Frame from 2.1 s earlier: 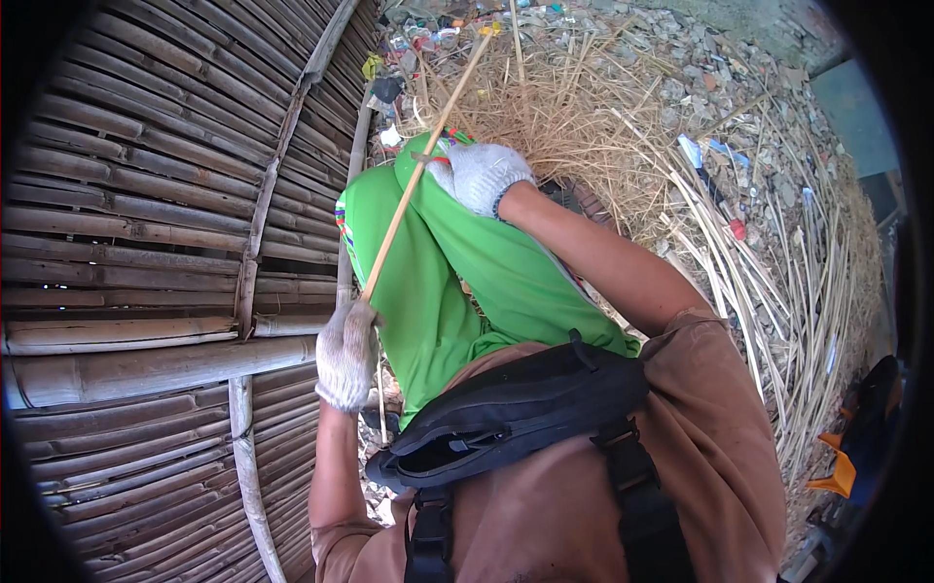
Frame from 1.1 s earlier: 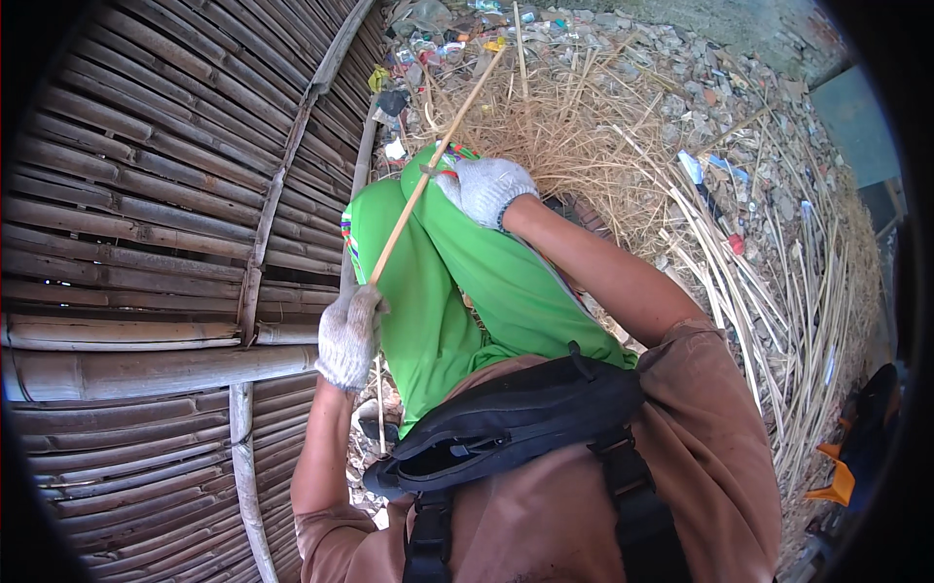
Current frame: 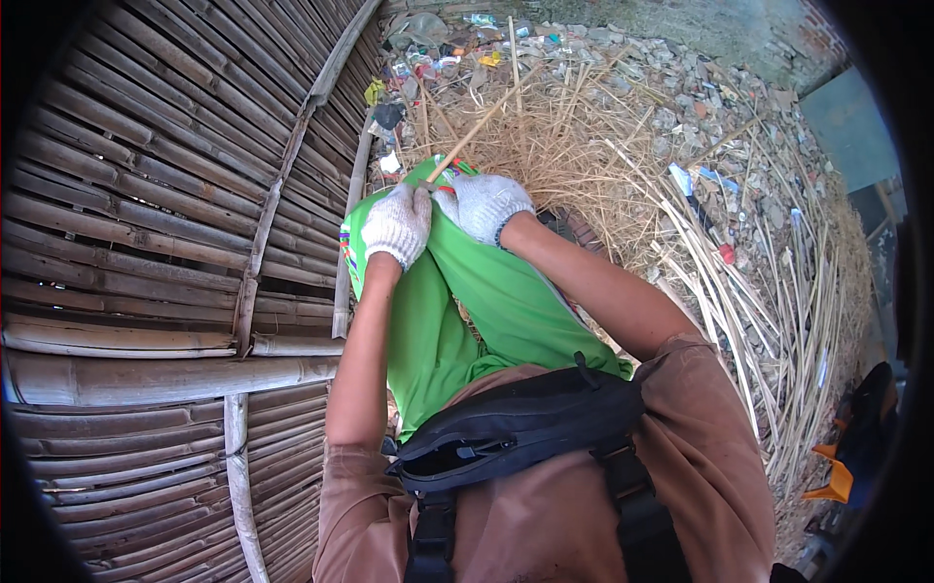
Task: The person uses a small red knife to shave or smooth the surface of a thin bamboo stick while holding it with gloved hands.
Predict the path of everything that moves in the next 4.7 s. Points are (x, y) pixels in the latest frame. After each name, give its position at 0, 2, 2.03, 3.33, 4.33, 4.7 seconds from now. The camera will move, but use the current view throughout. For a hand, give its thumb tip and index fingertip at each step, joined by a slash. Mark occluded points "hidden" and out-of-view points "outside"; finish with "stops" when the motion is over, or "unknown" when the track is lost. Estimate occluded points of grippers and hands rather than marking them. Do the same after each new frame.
thin bamboo stick: (460, 146) (411, 232) (411, 234) (442, 166) (420, 194) (457, 141)
left hand: (423, 190)/(410, 203) (370, 364)/(385, 371) (370, 366)/(385, 373) (403, 231)/(402, 238) (371, 294)/(381, 305) (427, 187)/(434, 201)

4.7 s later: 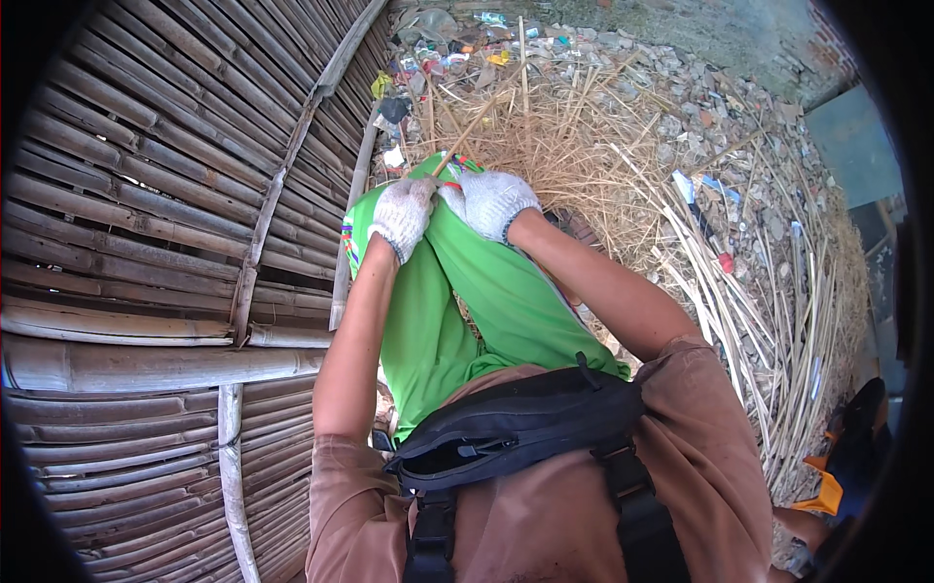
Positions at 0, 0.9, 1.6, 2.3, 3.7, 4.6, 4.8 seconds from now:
thin bamboo stick: (461, 138) (413, 217) (449, 148) (426, 184) (449, 155) (420, 192) (410, 211)
left hand: (429, 184)/(436, 198) (350, 345)/(357, 349) (412, 205)/(419, 222) (385, 267)/(390, 281) (405, 211)/(395, 220) (364, 278)/(357, 279) (344, 326)/(341, 323)

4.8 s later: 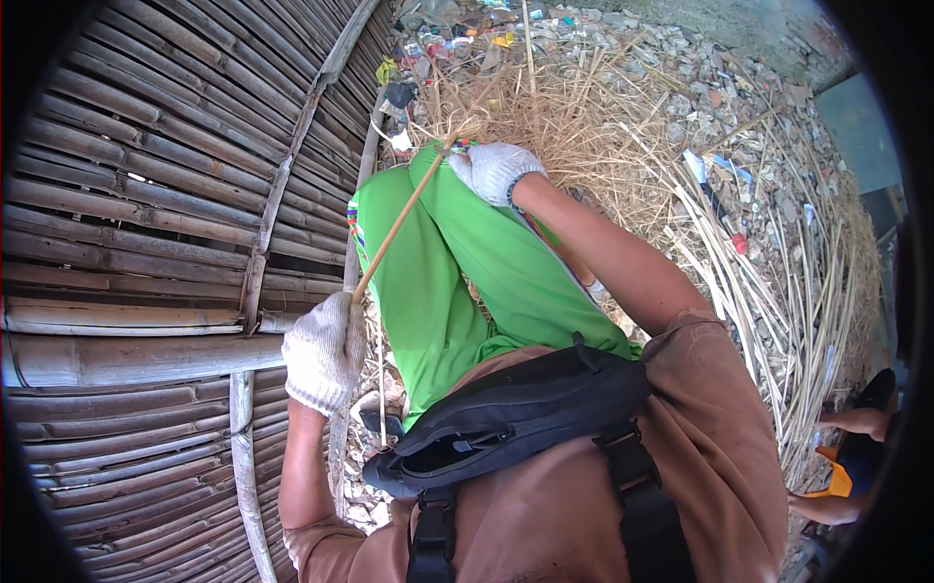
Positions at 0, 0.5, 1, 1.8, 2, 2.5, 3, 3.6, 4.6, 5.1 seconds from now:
thin bamboo stick: (417, 189) (411, 198) (465, 120) (420, 188) (411, 203) (457, 132) (433, 168) (404, 210) (428, 169) (408, 209)
left hand: (353, 307)/(350, 304) (343, 314)/(347, 312) (429, 165)/(420, 177) (350, 293)/(352, 292) (343, 316)/(345, 313) (426, 176)/(416, 184) (394, 227)/(388, 227) (328, 343)/(329, 340) (375, 264)/(367, 257) (336, 349)/(333, 343)

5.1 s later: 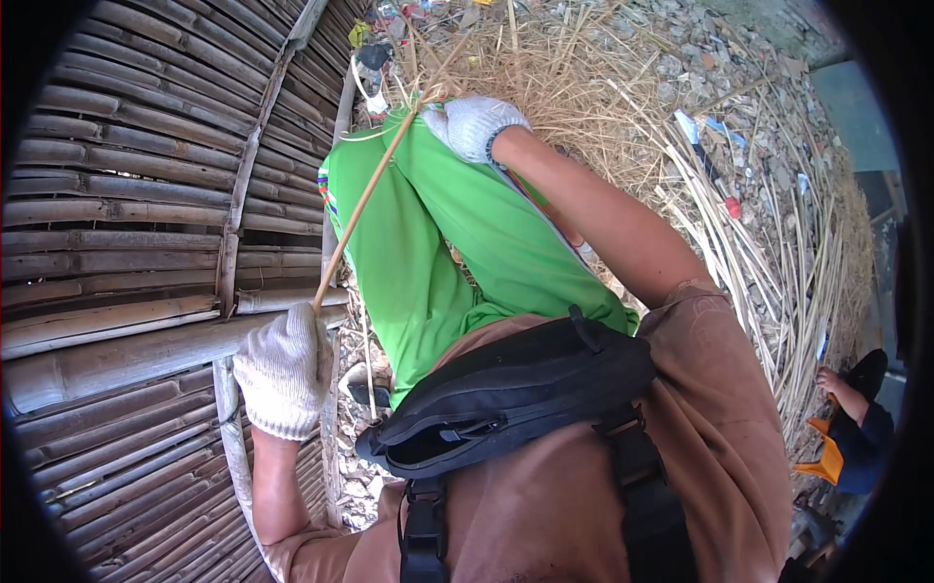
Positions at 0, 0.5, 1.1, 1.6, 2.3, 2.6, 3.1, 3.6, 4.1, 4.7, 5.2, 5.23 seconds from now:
thin bamboo stick: (379, 171) (412, 116) (418, 109) (381, 163) (425, 92) (425, 101) (397, 139) (373, 172) (424, 91) (404, 124) (370, 180) (371, 182)
left hand: (310, 329)/(306, 322) (362, 191)/(359, 196) (380, 163)/(372, 167) (312, 285)/(315, 277) (386, 130)/(381, 143) (389, 139)/(385, 152) (338, 229)/(344, 232) (293, 308)/(311, 314) (391, 126)/(394, 142) (355, 189)/(362, 203) (301, 327)/(310, 331) (301, 329)/(312, 334)

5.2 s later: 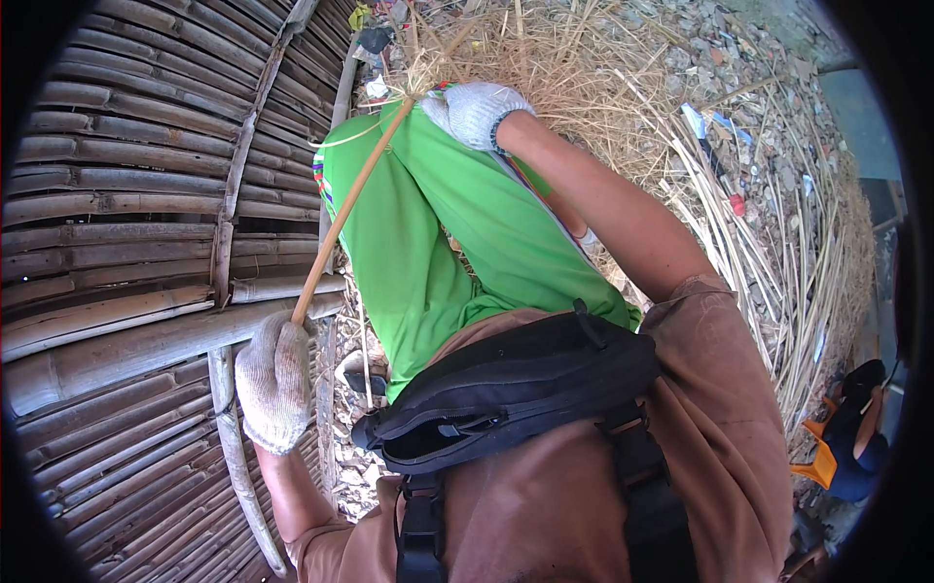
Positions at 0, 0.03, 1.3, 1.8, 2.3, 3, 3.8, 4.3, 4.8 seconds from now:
thin bamboo stick: (368, 168) (369, 170) (399, 116) (372, 163) (426, 70) (406, 109) (373, 157) (390, 43) (410, 53)
small red knife: (433, 93) (434, 94) (430, 95) (437, 91) (429, 103) (436, 99) (432, 91) outside outside
left hand: (294, 322)/(305, 324) (294, 323)/(306, 327) (344, 191)/(361, 207) (295, 307)/(313, 317) (386, 119)/(395, 131) (355, 177)/(367, 191) (287, 316)/(310, 330) (356, 169)/(385, 178) (414, 131)/(437, 140)
right hand: (423, 103)/(451, 109) (423, 103)/(451, 109) (423, 104)/(453, 113) (425, 105)/(454, 111) (425, 112)/(452, 115) (420, 108)/(450, 114) (422, 101)/(452, 109) outside/(399, 3) outside/(413, 10)

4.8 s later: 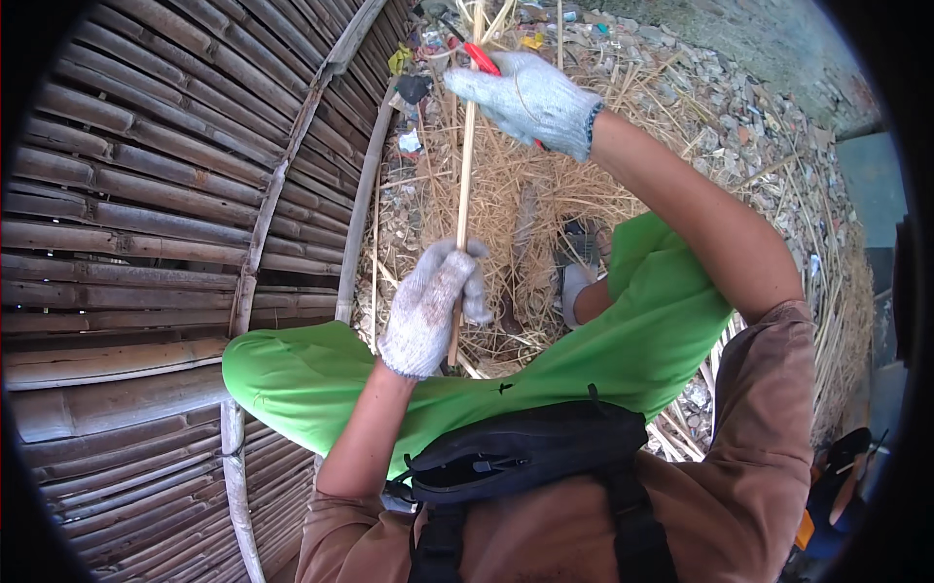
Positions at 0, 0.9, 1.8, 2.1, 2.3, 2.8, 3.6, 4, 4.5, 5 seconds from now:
thin bamboo stick: (467, 160) (488, 195) (462, 215) (463, 220) (465, 223) (457, 224) (434, 226) (442, 218) (431, 213) (437, 220)
small red knife: (480, 58) (506, 128) (489, 169) (495, 158) (507, 151) (482, 179) (491, 155) (475, 176) (525, 97) (464, 201)
left hand: (463, 251)/(482, 256) (479, 240)/(501, 240) (464, 252)/(476, 252) (463, 253)/(475, 256) (464, 258)/(477, 265) (454, 256)/(472, 267) (427, 253)/(452, 257) (428, 253)/(457, 257) (422, 254)/(449, 245) (428, 250)/(457, 246)
right hand: (445, 81)/(472, 101) (478, 143)/(504, 163) (478, 180)/(506, 175) (488, 168)/(515, 164) (497, 162)/(520, 158) (476, 186)/(505, 181) (485, 167)/(504, 172) (472, 187)/(496, 180) (516, 101)/(534, 113) (460, 211)/(485, 202)

